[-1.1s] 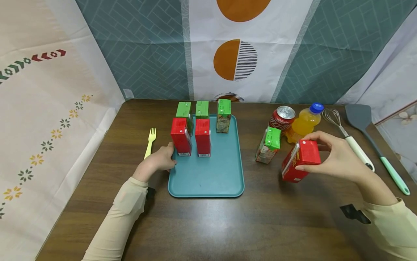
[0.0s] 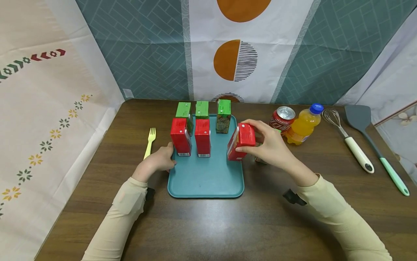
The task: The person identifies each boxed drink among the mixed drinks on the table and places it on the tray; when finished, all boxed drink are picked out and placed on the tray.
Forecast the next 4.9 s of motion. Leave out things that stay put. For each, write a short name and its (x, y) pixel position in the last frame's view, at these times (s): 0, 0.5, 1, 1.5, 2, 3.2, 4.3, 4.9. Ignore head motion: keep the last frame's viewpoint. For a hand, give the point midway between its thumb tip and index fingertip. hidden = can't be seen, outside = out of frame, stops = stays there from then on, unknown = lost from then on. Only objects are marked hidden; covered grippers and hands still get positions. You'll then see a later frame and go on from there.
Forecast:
red drink carton: (241, 141) (227, 139) stops
green-topped drink carton: (269, 144) (269, 144) (269, 144) (269, 144) (269, 144) (269, 145) (262, 155) (224, 172)
right hand: (239, 136) (222, 131) (221, 129) (222, 130) (223, 129) (268, 138) (260, 148) (217, 168)

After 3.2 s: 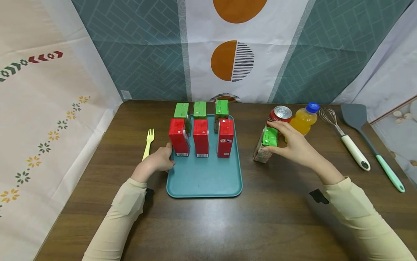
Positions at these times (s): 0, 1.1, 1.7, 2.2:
green-topped drink carton: (266, 144) (259, 153) (221, 170) hidden
right hand: (265, 137) (258, 147) (215, 167) unknown

